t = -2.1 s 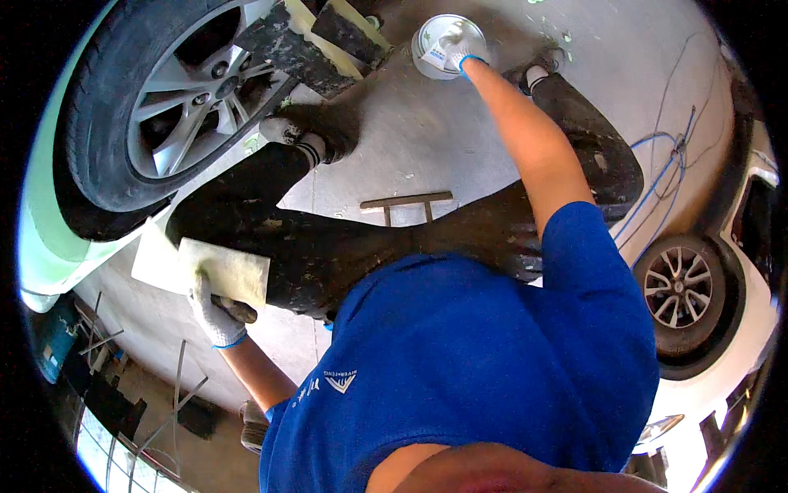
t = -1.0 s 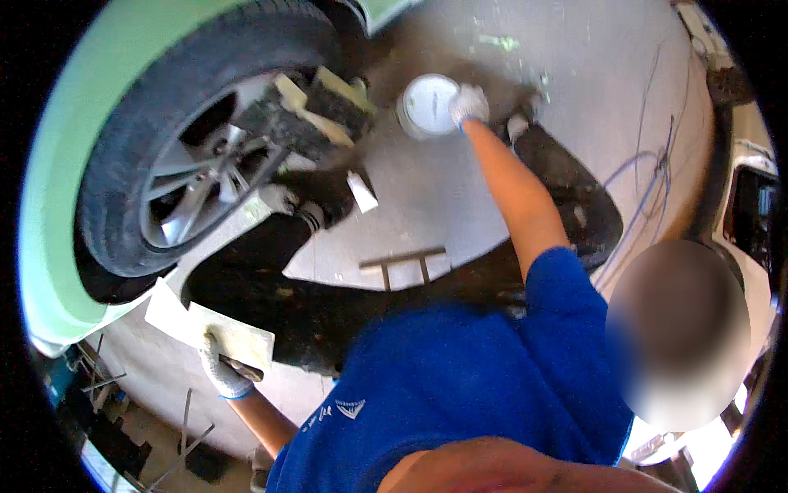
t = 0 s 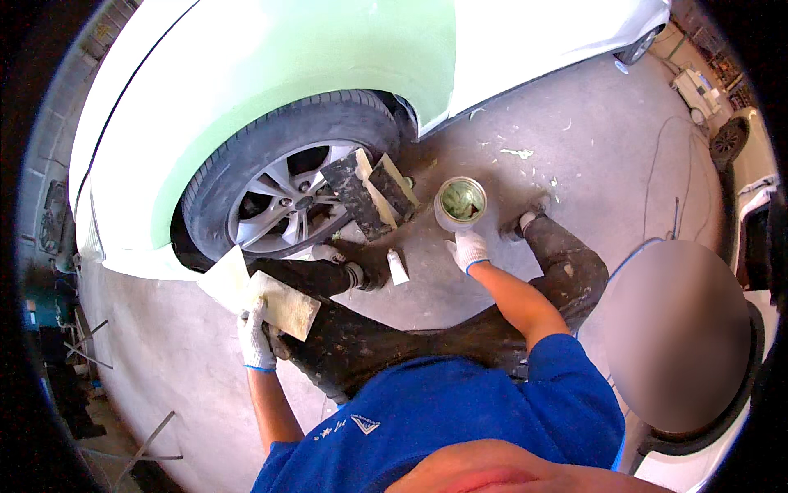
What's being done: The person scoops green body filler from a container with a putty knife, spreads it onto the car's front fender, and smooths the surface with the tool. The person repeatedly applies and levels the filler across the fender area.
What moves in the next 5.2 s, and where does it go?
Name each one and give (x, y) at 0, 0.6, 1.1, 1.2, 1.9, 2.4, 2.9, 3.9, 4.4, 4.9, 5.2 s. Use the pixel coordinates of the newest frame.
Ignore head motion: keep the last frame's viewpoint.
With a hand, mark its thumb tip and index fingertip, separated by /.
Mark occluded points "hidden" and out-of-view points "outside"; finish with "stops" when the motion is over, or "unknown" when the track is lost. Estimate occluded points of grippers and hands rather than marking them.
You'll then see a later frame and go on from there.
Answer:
round metal can lid: (468, 234) (477, 271) stops
triangular putty knife with handle: (229, 282) (349, 230) (224, 276) (221, 288) (210, 288) (207, 282) (216, 280) (447, 153) (425, 125) (420, 105) (302, 123)
rectangular filler spreader: (284, 306) (394, 268) (467, 208) (480, 200) (463, 197) (464, 210) (464, 207) (486, 137) (474, 108) (471, 68) (487, 95)
left hand: (258, 301)/(260, 295) (377, 258)/(385, 267) (244, 295)/(257, 299) (240, 303)/(251, 309) (222, 310)/(240, 317) (219, 306)/(236, 314) (230, 299)/(246, 305) (445, 197)/(427, 177) (433, 177)/(415, 144) (431, 168)/(416, 148) (339, 171)/(328, 164)
right hand: (452, 244)/(457, 236) (406, 268)/(395, 251) (480, 212)/(479, 203) (491, 202)/(491, 200) (469, 195)/(474, 196) (460, 204)/(461, 206) (469, 206)/(470, 203) (539, 179)/(531, 157) (511, 140)/(499, 114) (506, 132)/(503, 109) (512, 115)/(514, 95)

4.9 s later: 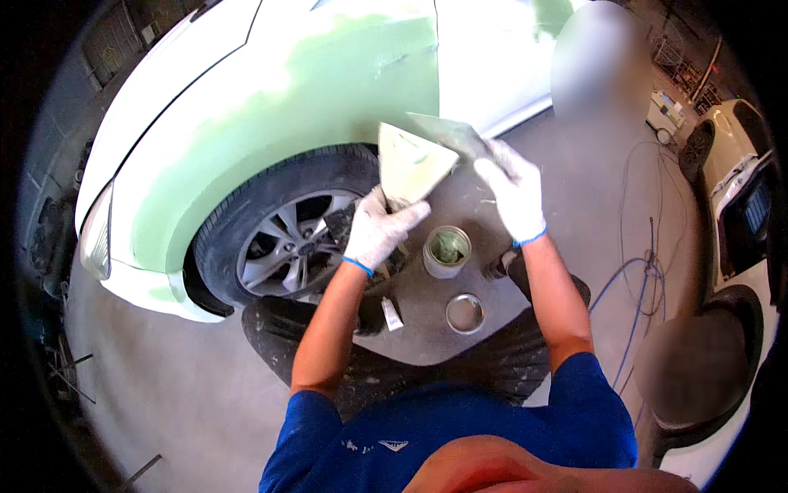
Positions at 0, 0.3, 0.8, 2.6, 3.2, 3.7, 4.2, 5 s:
triangular putty knife with handle: (410, 166) (318, 178) (240, 327) (436, 205) (408, 199) (414, 187) (421, 198) (412, 216)
rectangular filler spreader: (448, 134) (460, 155) (456, 262) (474, 199) (474, 193) (483, 187) (478, 183) (457, 183)
left hand: (421, 215)/(407, 202) (348, 219)/(337, 215) (265, 344)/(259, 352) (441, 243)/(429, 228) (425, 241)/(411, 222) (436, 234)/(426, 226) (438, 237)/(426, 224) (429, 252)/(418, 239)
right hand: (477, 181)/(473, 164) (481, 169)/(481, 153) (458, 250)/(462, 254) (508, 215)/(494, 199) (485, 210)/(479, 188) (495, 203)/(494, 181) (487, 204)/(486, 182) (482, 204)/(482, 180)

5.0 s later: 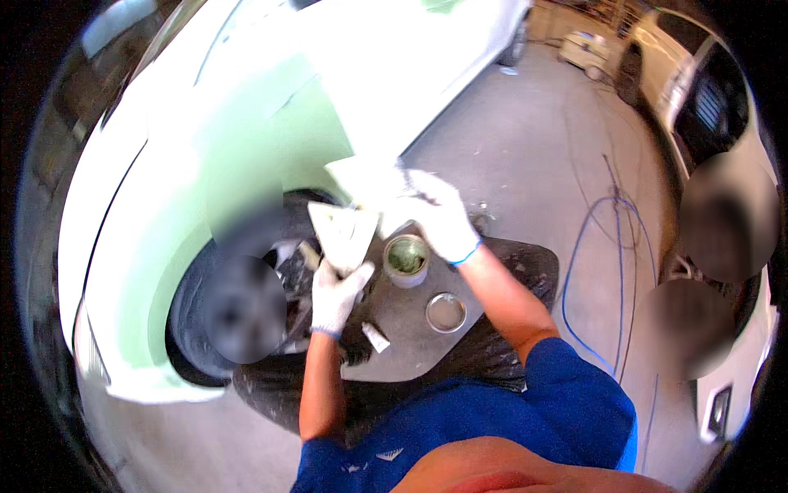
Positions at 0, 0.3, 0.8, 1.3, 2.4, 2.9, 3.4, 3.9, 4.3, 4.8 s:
round metal can lid: (446, 313) (446, 313) (446, 313) (446, 313) (446, 316) (443, 315) (441, 278) (397, 256) stops
triangular putty knife with handle: (343, 235) (327, 255) (385, 249) (345, 252) (229, 381) (231, 386) (238, 380) (239, 388) (238, 397) (231, 405)
rectangular filler spreader: (373, 191) (378, 227) (397, 220) (404, 255) (256, 393) (258, 395) (266, 389) (265, 394) (258, 390) (251, 397)
left hand: (369, 265)/(357, 256) (362, 284)/(353, 273) (394, 287)/(381, 267) (364, 282)/(354, 271) (263, 390)/(250, 394) (261, 390)/(248, 395) (265, 387)/(253, 391) (264, 398)/(252, 398) (264, 400)/(252, 402) (260, 403)/(251, 409)
right hand: (404, 203)/(398, 179) (403, 230)/(386, 213) (396, 230)/(378, 229) (393, 247)/(387, 262) (452, 305)/(460, 303) (456, 301)/(465, 302) (443, 258)/(453, 259) (408, 277)/(405, 263) (408, 271)/(408, 254) (382, 349)/(377, 343)

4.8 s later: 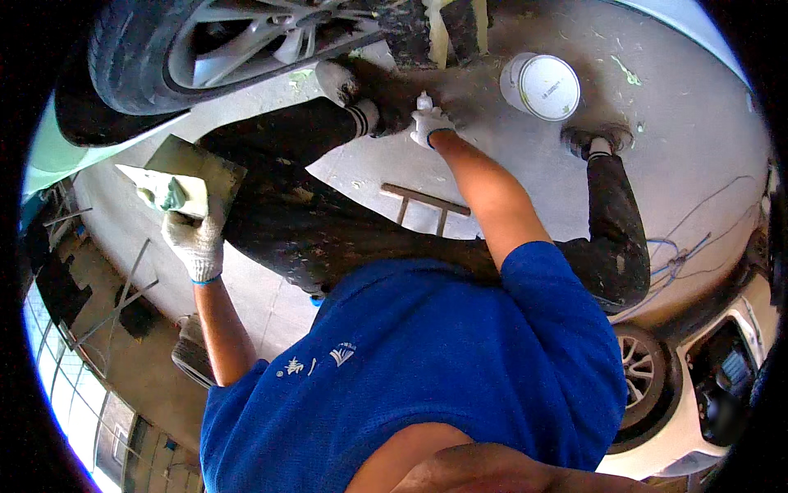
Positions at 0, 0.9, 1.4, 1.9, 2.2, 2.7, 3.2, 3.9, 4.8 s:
white hardener tube: (425, 108) (491, 224) (488, 204) (490, 186) (498, 195) (491, 202) (488, 201) (487, 195) (488, 193)
triangular putty knife with handle: (170, 192) (442, 67) (453, 88) (454, 92) (452, 91) (459, 101) (462, 107) stops
rectangular filler spreader: (203, 175) (361, 60) (379, 74) (383, 75) (381, 73) (395, 81) (398, 84) stops
left hand: (213, 193)/(198, 192) (428, 135)/(403, 106) (436, 144)/(413, 114) (437, 144)/(411, 113) (434, 141)/(408, 114) (443, 155)/(417, 123) (446, 160)/(417, 127) stops
right hand: (417, 129)/(416, 114) (489, 198)/(473, 163) (487, 166)/(479, 152) (482, 141)/(479, 133) (490, 153)/(491, 135) (483, 159)/(494, 127) (478, 161)/(491, 132) (477, 160)/(488, 138) (478, 161)/(487, 141)

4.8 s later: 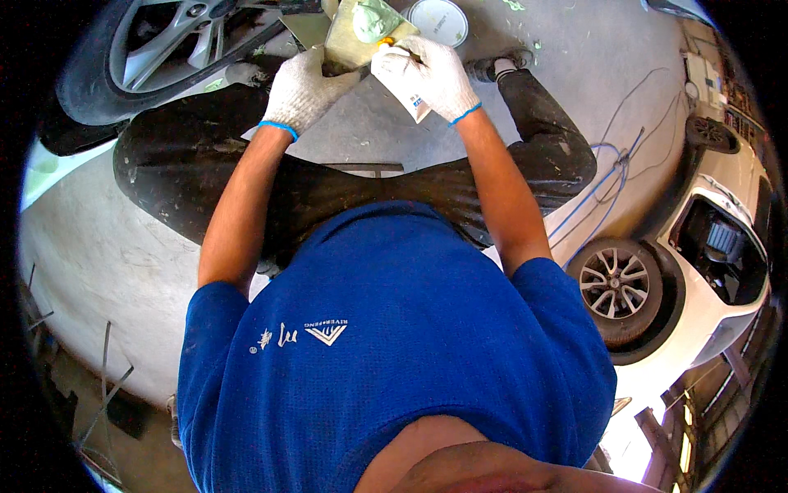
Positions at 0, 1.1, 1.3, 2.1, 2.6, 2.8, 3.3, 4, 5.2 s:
white hardener tube: (404, 84) (444, 22) stops
triangular putty knife with handle: (363, 32) (388, 39) (364, 23) outside (339, 8) outside (380, 10) outside outside
rectangular filler spreader: (308, 30) (361, 59) (385, 46) (434, 18) outside outside outside outside outside
left hand: (358, 73)/(328, 68) (377, 90)/(366, 74) (369, 78)/(355, 57) (346, 33)/outside (360, 73)/(351, 41) (373, 54)/(356, 33) (390, 80)/(388, 66) (416, 61)/(398, 7) (409, 59)/(405, 7)
right hand: (385, 60)/(390, 50) (389, 46)/(376, 38) (392, 12)/(376, 8) outside outside outside outside (519, 30)/outside (523, 13)/outside

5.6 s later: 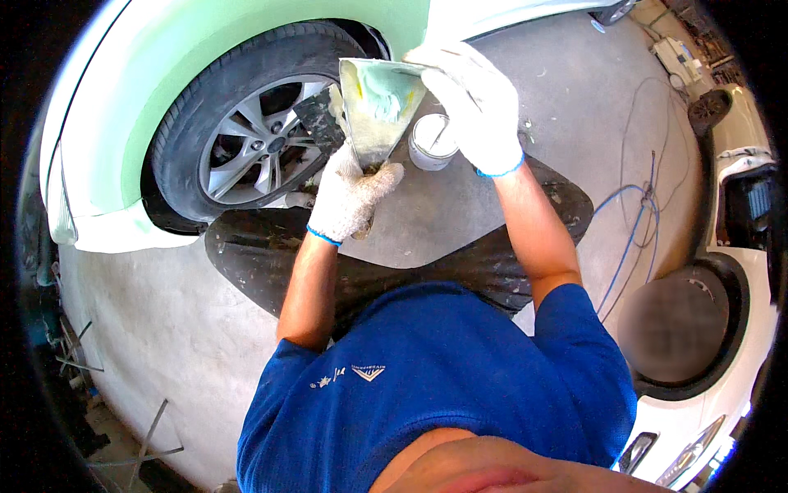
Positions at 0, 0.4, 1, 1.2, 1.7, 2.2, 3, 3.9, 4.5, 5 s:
triangular putty knife with handle: (378, 105) (365, 101) (378, 103) (348, 93) (381, 105) (370, 107) (344, 104) (350, 113) (349, 110) (359, 110)
rectangular filler spreader: (396, 64) (374, 89) (392, 65) (436, 75) (422, 102) (384, 66) (423, 103) (369, 100) (389, 65) (363, 111)
left hand: (397, 168)/(390, 136) (388, 161)/(378, 133) (403, 167)/(394, 135) (382, 145)/(367, 114) (374, 157)/(369, 113) (390, 155)/(380, 144) (363, 150)/(309, 109) (373, 156)/(368, 151) (373, 157)/(368, 151) (378, 151)/(374, 146)
right hand: (428, 79)/(412, 66) (418, 113)/(398, 97) (431, 76)/(417, 65) (456, 66)/(443, 60) (444, 74)/(427, 64) (420, 76)/(405, 72) (443, 88)/(436, 77) (400, 117)/(384, 105) (419, 86)/(405, 71) (403, 105)/(385, 94)

